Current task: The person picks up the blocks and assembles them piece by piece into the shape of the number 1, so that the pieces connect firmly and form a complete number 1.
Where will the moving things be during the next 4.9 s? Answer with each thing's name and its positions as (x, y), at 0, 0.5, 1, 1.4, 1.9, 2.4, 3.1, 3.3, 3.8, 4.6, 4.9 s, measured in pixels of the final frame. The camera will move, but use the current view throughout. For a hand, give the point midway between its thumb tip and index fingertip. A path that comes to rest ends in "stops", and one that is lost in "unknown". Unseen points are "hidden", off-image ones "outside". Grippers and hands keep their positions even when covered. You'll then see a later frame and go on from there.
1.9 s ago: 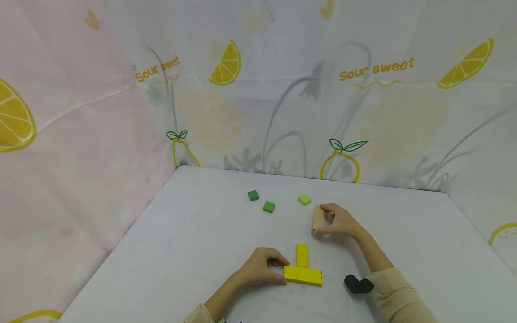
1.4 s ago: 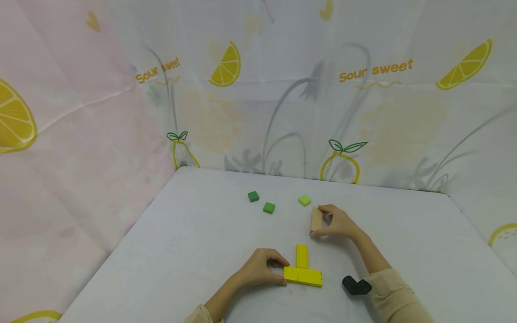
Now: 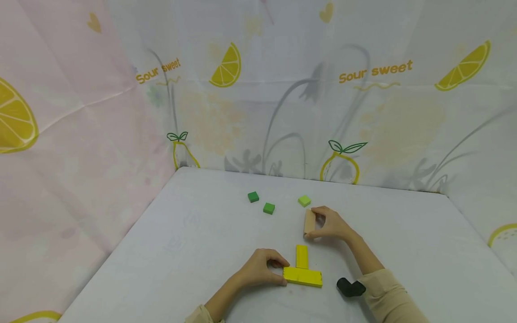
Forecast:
natural wood rectangular block: (309, 223) (307, 224) (307, 224) (307, 224) (306, 225) (304, 225) (302, 225) (302, 226) stops
right hand: (306, 223) (304, 224) (303, 224) (303, 224) (302, 224) (299, 224) (298, 226) (298, 226) (298, 228) stops

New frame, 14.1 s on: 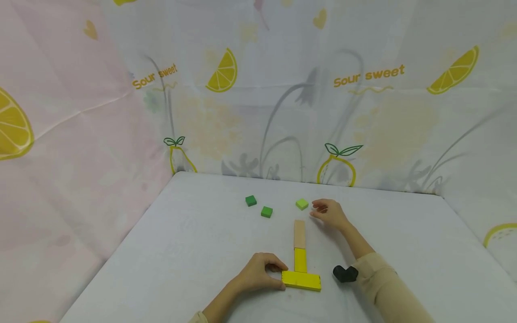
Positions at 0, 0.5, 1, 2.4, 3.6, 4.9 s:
light green square block: (302, 204) (302, 204) (302, 204) (304, 207) (307, 211) (303, 216)
right hand: (309, 209) (305, 205) (300, 203) (302, 208) (305, 212) (301, 217)

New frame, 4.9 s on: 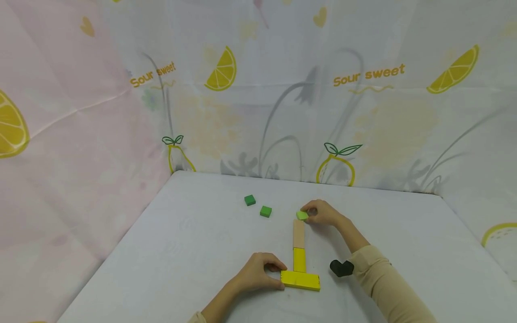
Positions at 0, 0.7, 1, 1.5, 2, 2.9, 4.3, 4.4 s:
right hand: (300, 217) (301, 216) (300, 217) (301, 216) (301, 217) (298, 208) (269, 209) (268, 209)

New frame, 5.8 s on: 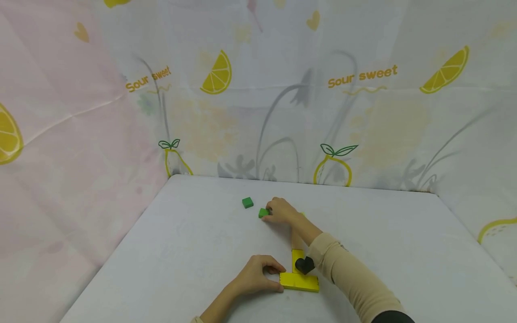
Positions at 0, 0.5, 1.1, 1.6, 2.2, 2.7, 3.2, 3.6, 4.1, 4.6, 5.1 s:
right hand: (260, 216) (261, 216) (261, 216) (262, 216) (279, 209) (291, 211) (295, 212) (298, 217) stops

